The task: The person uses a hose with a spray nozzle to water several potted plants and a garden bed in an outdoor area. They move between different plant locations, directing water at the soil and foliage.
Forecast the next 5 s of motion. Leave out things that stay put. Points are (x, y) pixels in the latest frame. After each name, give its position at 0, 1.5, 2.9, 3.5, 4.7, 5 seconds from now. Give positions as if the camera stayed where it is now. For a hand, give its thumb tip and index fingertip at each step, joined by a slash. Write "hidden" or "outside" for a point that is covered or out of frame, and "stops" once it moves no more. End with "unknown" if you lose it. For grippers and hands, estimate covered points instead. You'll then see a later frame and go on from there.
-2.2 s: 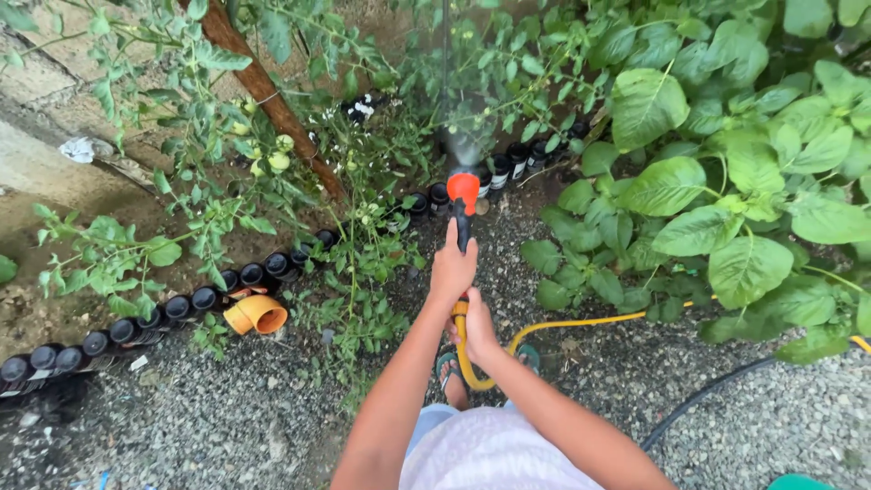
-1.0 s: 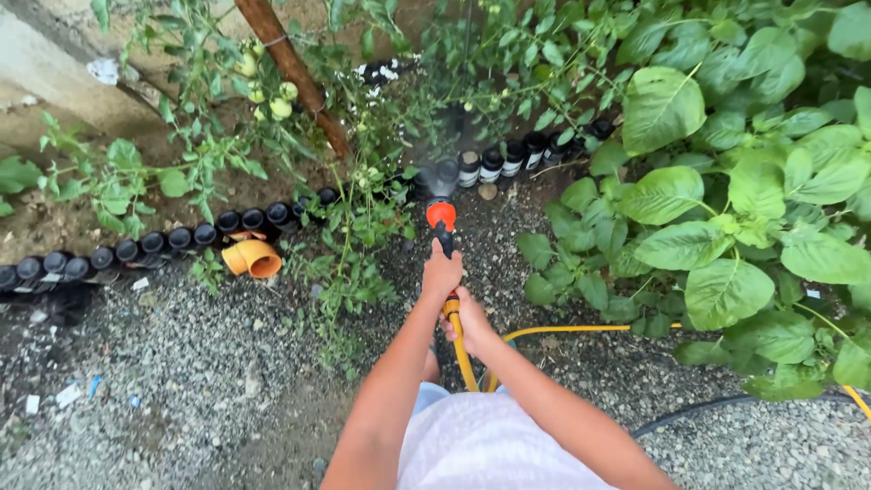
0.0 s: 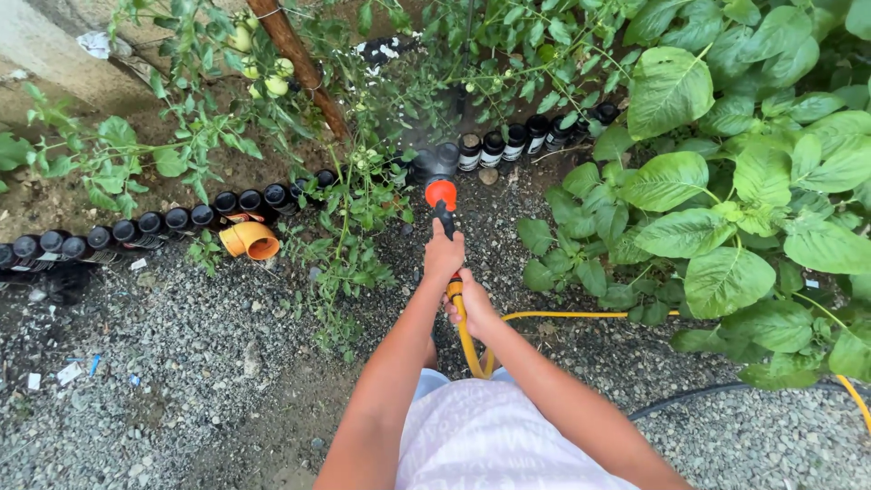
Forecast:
orange and black spray nozzle on yellow hose: (444, 214) (536, 207) (514, 87) (529, 88) (562, 92) (569, 46)
left hand: (459, 232)/(436, 221) (539, 227)/(517, 211) (515, 116)/(506, 96) (527, 114)/(519, 95) (560, 117)/(549, 103) (567, 71)/(555, 58)
right hand: (459, 265)/(448, 285) (540, 260)/(522, 278) (491, 132)/(473, 146) (497, 125)/(478, 136) (544, 133)/(524, 143) (548, 88)/(531, 100)

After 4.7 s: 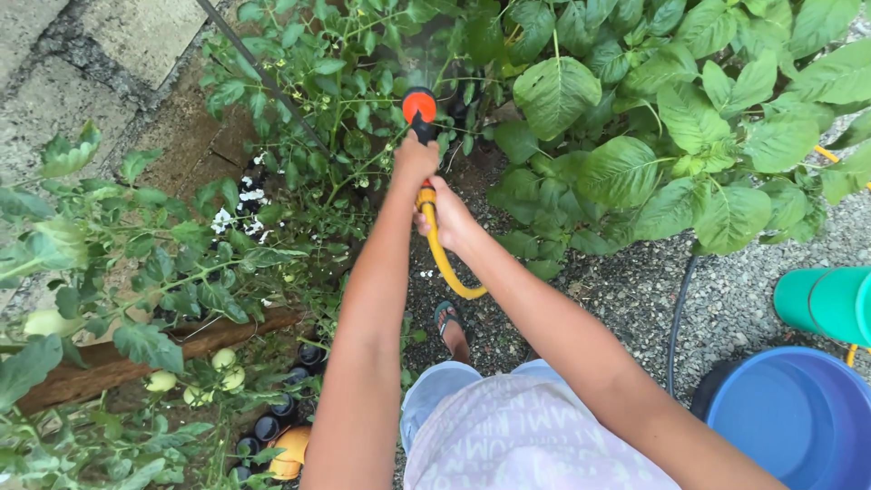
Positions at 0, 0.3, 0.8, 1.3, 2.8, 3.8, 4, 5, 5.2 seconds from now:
orange and black spray nozzle on yellow hose: (422, 124) (404, 82) (413, 51) (393, 88) (379, 90) (368, 117) (372, 120) (392, 119) (387, 125)
left hand: (435, 144)/(417, 136) (416, 101)/(398, 94) (418, 80)/(406, 64) (410, 107)/(401, 111) (400, 102)/(390, 109) (392, 124)/(384, 137) (392, 127)/(385, 140) (408, 134)/(401, 139) (404, 142)/(394, 146)
right hand: (429, 171)/(417, 191) (407, 132)/(398, 151) (411, 109)/(397, 133) (414, 129)/(405, 142) (405, 112)/(403, 126) (399, 136)/(393, 149) (398, 138)/(393, 151) (407, 150)/(400, 166) (406, 155)/(399, 170)

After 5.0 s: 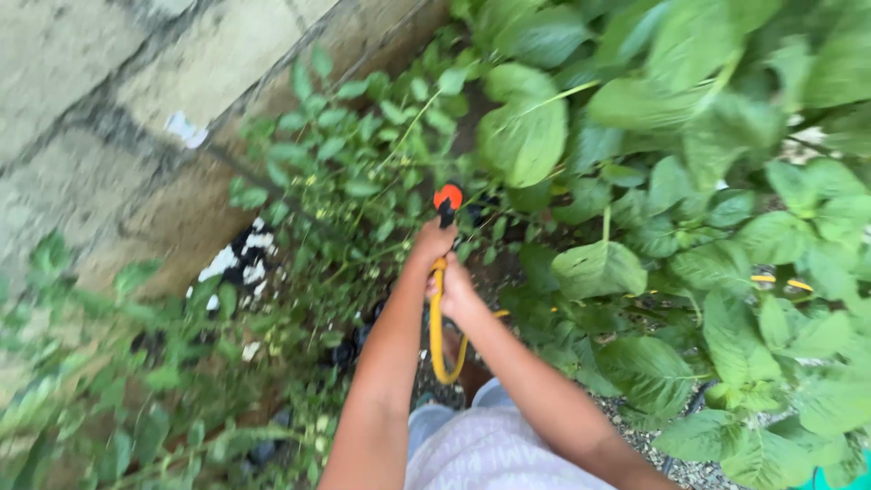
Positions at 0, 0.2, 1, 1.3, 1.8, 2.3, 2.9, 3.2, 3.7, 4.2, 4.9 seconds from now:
orange and black spray nozzle on yellow hose: (446, 210) (439, 212) (458, 222) (445, 241) (390, 256) (376, 270) (375, 266) (371, 274) (377, 288) (368, 290) (344, 264)
left hand: (456, 228)/(447, 224) (449, 232)/(438, 227) (465, 240)/(454, 235) (459, 261)/(443, 249) (413, 269)/(389, 265) (403, 281)/(377, 280) (400, 281)/(375, 278) (396, 293)/(371, 288) (410, 304)/(376, 295) (405, 305)/(368, 297) (385, 299)/(344, 276)
right hand: (449, 249)/(436, 262) (446, 252)/(433, 264) (463, 265)/(446, 275) (451, 282)/(439, 297) (414, 297)/(405, 317) (406, 309)/(401, 329) (410, 307)/(403, 331) (407, 322)/(401, 347) (411, 328)/(414, 352) (403, 330)/(404, 354) (393, 329)/(387, 350)

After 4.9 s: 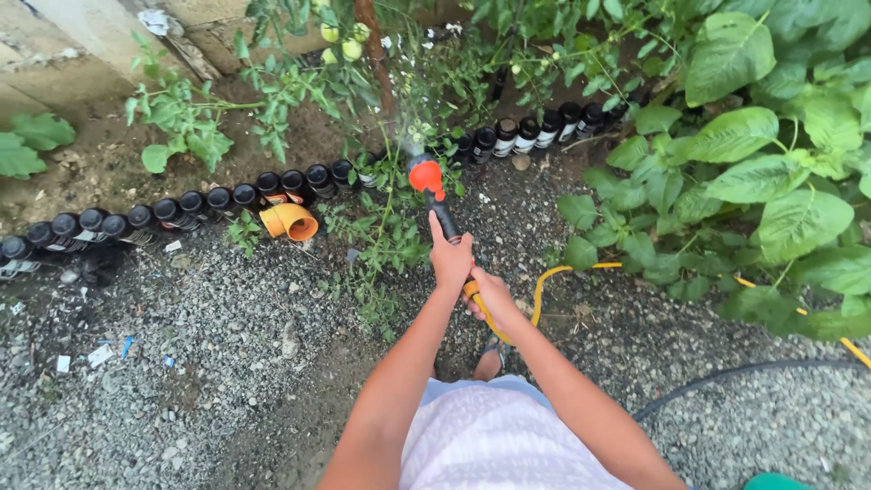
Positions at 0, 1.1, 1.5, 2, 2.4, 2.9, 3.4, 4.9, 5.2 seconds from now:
orange and black spray nozzle on yellow hose: (435, 200) (456, 181) (450, 181) (441, 199) (427, 205) (408, 200) (411, 214) (378, 241) (385, 231)
left hand: (469, 238)/(432, 213) (497, 245)/(450, 204) (486, 242)/(444, 204) (483, 244)/(441, 215) (467, 238)/(430, 217) (449, 243)/(407, 221) (451, 249)/(412, 230) (416, 250)/(382, 251) (416, 241)/(390, 237)
right hand: (473, 266)/(464, 285) (494, 285)/(478, 301) (493, 285)/(479, 298) (491, 285)/(478, 303) (481, 280)/(470, 299) (476, 289)/(467, 306) (476, 298)/(468, 315) (445, 283)/(448, 301) (434, 276)/(434, 295)

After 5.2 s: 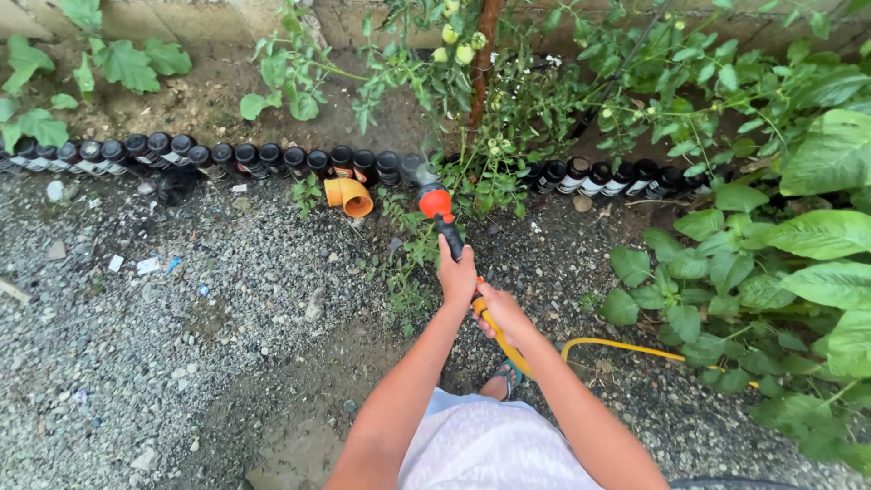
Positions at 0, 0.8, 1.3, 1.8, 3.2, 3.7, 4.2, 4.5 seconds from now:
orange and black spray nozzle on yellow hose: (444, 226) (454, 199) (459, 206) (439, 237) outside outside outside outside
left hand: (469, 245)/(443, 233) (470, 227)/(451, 211) (470, 231)/(454, 216) (445, 220)/(446, 242) outside outside outside outside
right hand: (479, 283)/(471, 301) (465, 257)/(449, 275) (463, 257)/(449, 276) (439, 290)/(426, 305) outside outside outside outside

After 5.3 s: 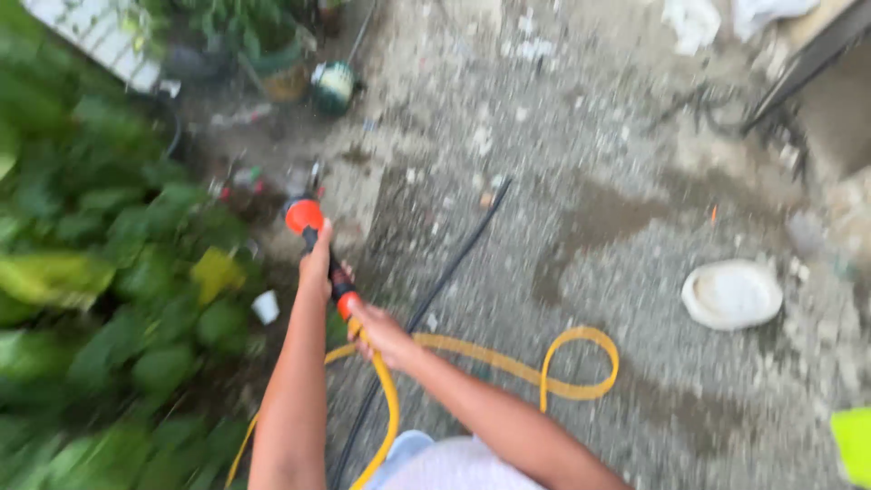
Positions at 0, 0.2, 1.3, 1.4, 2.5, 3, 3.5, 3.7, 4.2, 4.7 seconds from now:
orange and black spray nozzle on yellow hose: (320, 250) (337, 200) (378, 107) (374, 99) (410, 68) (366, 98) (330, 121) (305, 153) (254, 225) (145, 328)
left hand: (330, 224)/(329, 248) (354, 194)/(343, 209) (386, 111)/(385, 118) (381, 102)/(376, 111) (418, 73)/(415, 83) (391, 107)/(362, 119) (359, 123)/(331, 143) (333, 150)/(308, 173) (277, 217)/(261, 245) (173, 303)/(164, 343)
right hand: (351, 297)/(348, 305) (373, 243)/(371, 255) (420, 123)/(419, 141) (416, 117)/(415, 134) (444, 97)/(445, 114) (420, 122)/(421, 138) (388, 124)/(399, 139) (367, 148)/(378, 161) (311, 201)/(321, 216) (201, 286)/(221, 294)

